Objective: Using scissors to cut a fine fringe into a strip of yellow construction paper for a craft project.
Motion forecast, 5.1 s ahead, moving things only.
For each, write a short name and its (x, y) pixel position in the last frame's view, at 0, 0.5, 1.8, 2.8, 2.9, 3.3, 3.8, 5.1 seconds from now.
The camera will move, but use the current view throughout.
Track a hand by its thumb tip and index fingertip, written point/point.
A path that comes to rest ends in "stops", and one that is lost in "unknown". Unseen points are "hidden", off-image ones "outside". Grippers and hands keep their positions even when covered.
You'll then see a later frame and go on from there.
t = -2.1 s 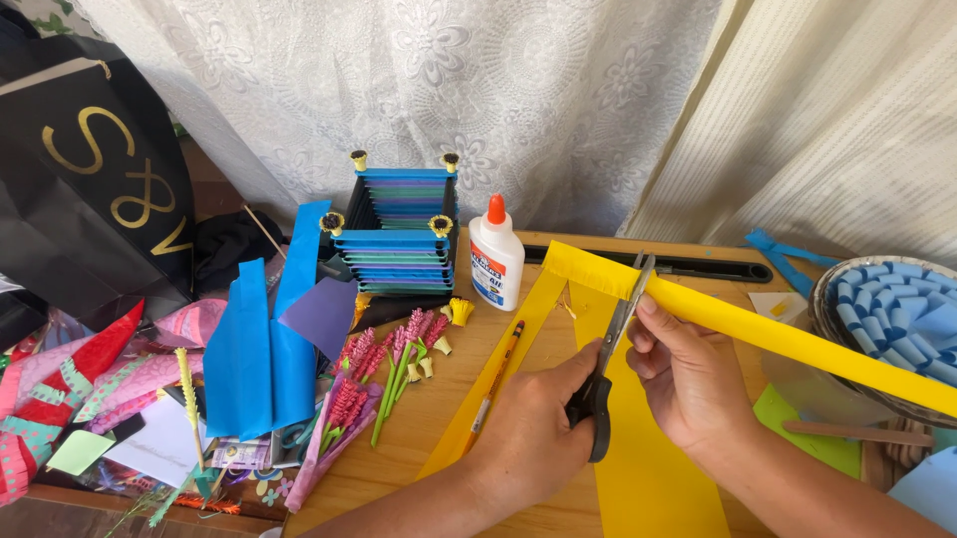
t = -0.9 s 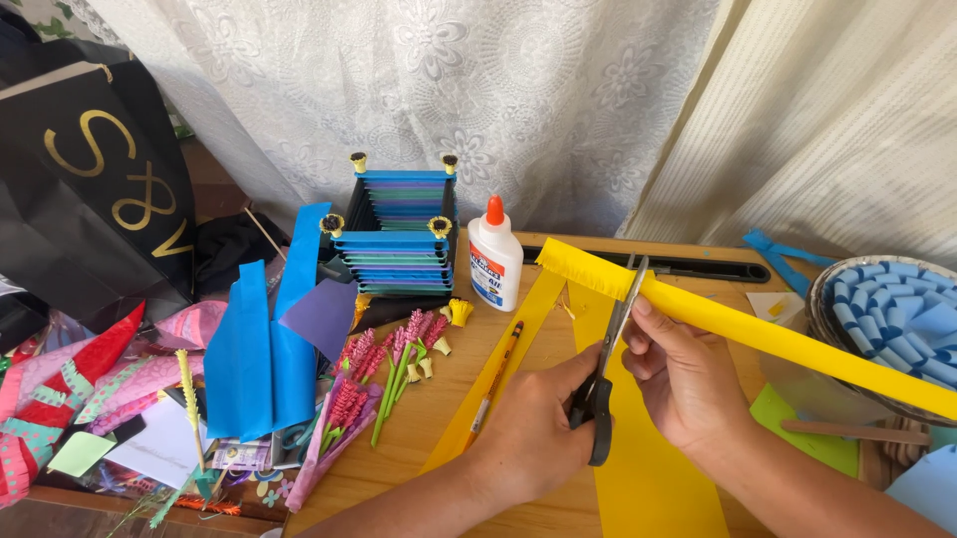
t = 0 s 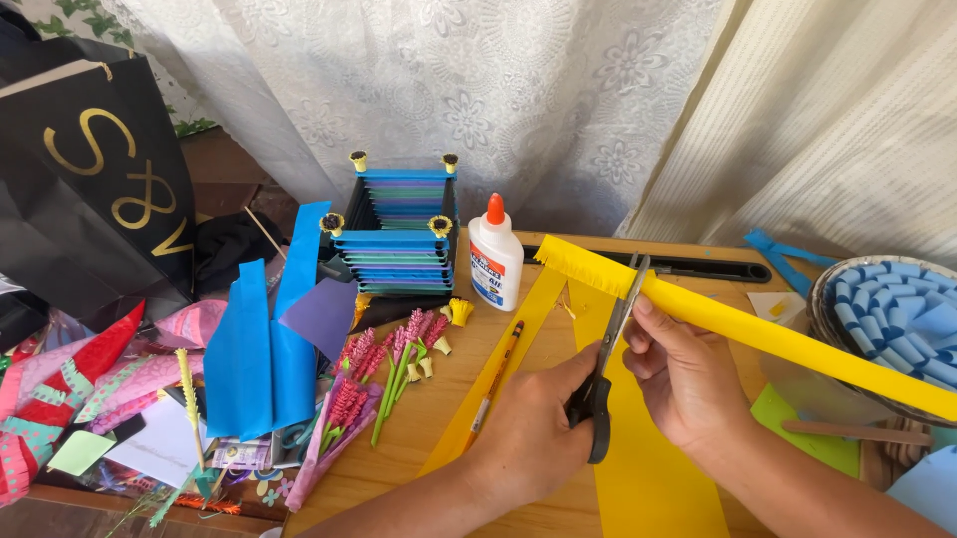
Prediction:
left hand: (585, 420)/(626, 363) (578, 420)/(623, 357) (586, 420)/(622, 355) (577, 416)/(607, 351) (586, 420)/(611, 368) (578, 416)/(599, 338) (591, 423)/(617, 365) (591, 419)/(619, 365)

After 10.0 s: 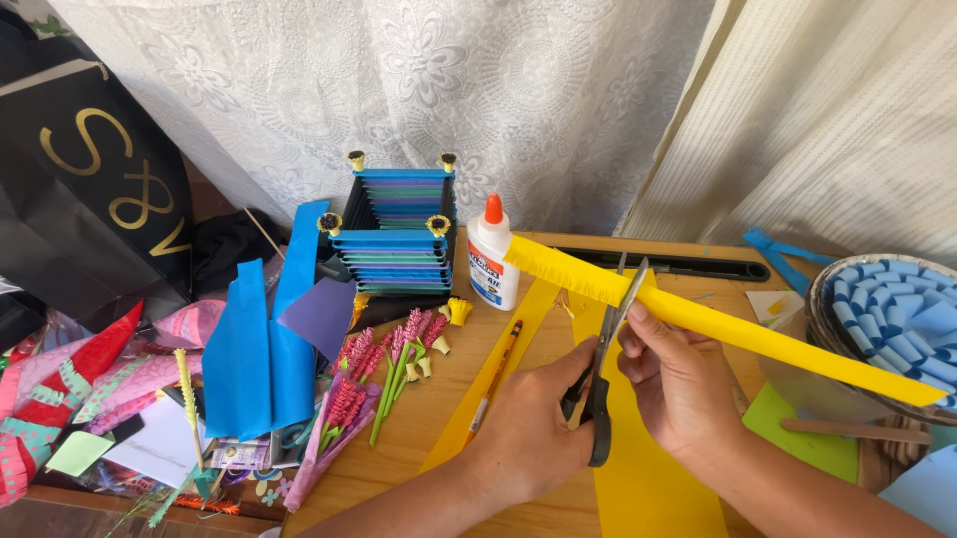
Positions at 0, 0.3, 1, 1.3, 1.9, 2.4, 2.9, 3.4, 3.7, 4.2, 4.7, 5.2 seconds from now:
left hand: (594, 420)/(617, 373) (584, 415)/(604, 356) (593, 418)/(600, 344) (599, 420)/(609, 380) (581, 418)/(621, 366) (579, 417)/(618, 368) (578, 419)/(617, 358) (576, 418)/(616, 361) (589, 419)/(621, 372) (597, 422)/(620, 380) (590, 421)/(611, 371) (590, 420)/(606, 364)

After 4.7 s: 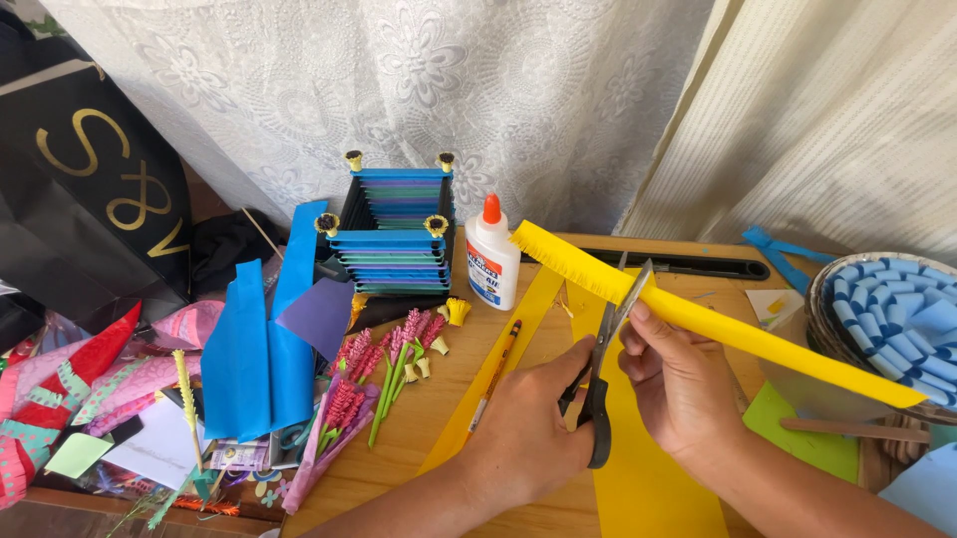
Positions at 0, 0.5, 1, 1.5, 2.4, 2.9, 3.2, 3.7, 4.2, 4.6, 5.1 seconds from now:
black-handled scissors: (600, 348) (599, 345) (600, 348) (602, 348) (600, 346) (599, 347) (604, 347) (603, 347) (603, 350) (600, 348) (587, 373)
fringed yellow paper strip: (707, 321) (706, 321) (702, 321) (699, 318) (699, 317) (700, 317) (708, 315) (723, 314) (727, 316) (731, 310) (760, 265)
left hand: (589, 422)/(610, 371) (589, 420)/(605, 365) (587, 422)/(609, 379) (592, 422)/(612, 384) (589, 421)/(609, 364) (595, 419)/(609, 368) (586, 423)/(624, 357) (589, 422)/(610, 371) (596, 423)/(612, 375) (594, 420)/(614, 380) (541, 407)/(567, 345)
right hand: (634, 310)/(647, 305) (633, 310)/(645, 301) (632, 311)/(644, 304) (631, 312)/(643, 305) (632, 311)/(644, 304) (631, 311)/(642, 306) (642, 301)/(652, 302) (644, 299)/(648, 277) (649, 302)/(654, 275) (656, 292)/(664, 266) (705, 256)/(706, 233)

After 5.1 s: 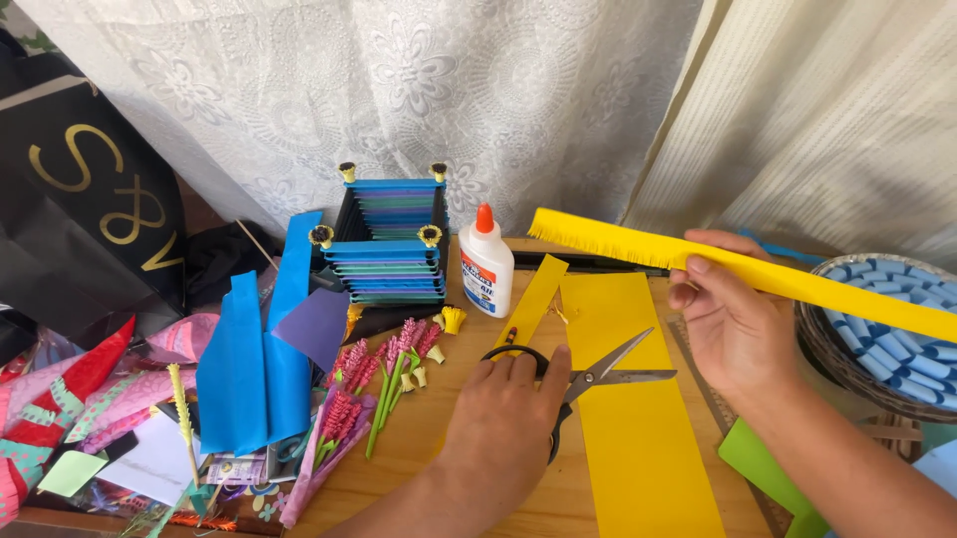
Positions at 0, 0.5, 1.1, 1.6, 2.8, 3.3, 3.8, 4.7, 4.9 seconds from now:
black-handled scissors: (582, 380) (579, 370) (581, 419) (590, 428) stops
fringed yellow paper strip: (748, 271) (736, 278) (743, 275) (737, 284) (716, 304) (694, 307) (671, 311) (530, 315) (535, 295)
left hand: (537, 414)/(561, 352) (541, 428)/(561, 353) (538, 440)/(551, 406) (539, 439)/(556, 434) (603, 308)/(600, 305) (598, 317)/(590, 323) (581, 325)/(577, 330) (450, 331)/(447, 332) (451, 321)/(450, 322)
right hand: (694, 262)/(694, 239) (690, 274)/(688, 255) (675, 267)/(673, 240) (666, 277)/(651, 247) (629, 309)/(619, 284) (630, 317)/(617, 302) (638, 318)/(618, 307) (700, 289)/(675, 283) (750, 261)/(729, 233)

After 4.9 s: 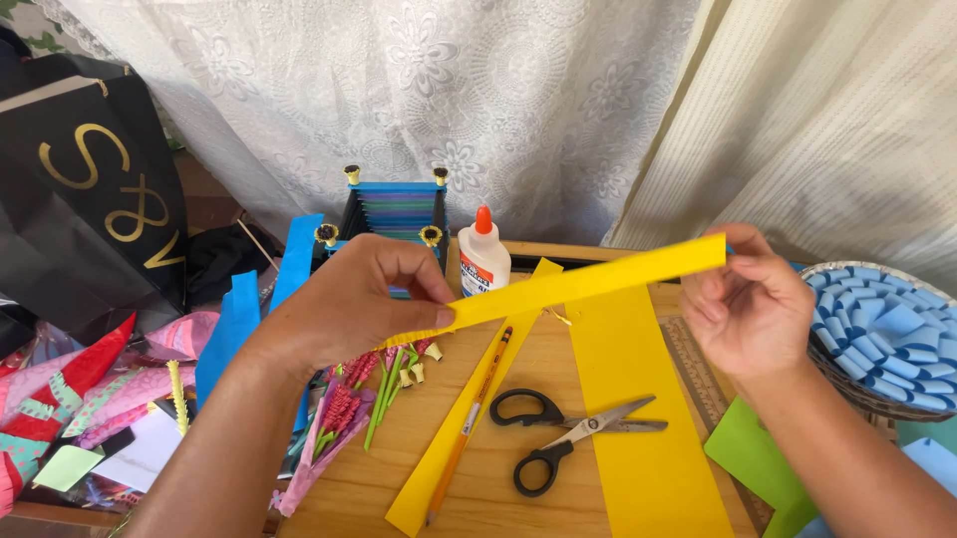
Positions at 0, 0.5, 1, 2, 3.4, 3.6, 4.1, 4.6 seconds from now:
black-handled scissors: (583, 427) (583, 427) (583, 429) (586, 371) (597, 343) stops
fringed yellow paper strip: (531, 294) (698, 327) (710, 299) (741, 281) (683, 325) stops
left hand: (450, 318)/(449, 319) (588, 305)/(588, 297) (541, 464)/(538, 439) (570, 417)/(595, 376) (596, 404)/(608, 340) (599, 406)/(612, 339) (586, 412)/(616, 357) (600, 412)/(617, 355)
right hand: (736, 265)/(716, 239) (618, 320)/(613, 309) (663, 281)/(641, 270) (697, 263)/(698, 239) (633, 317)/(643, 291) stops

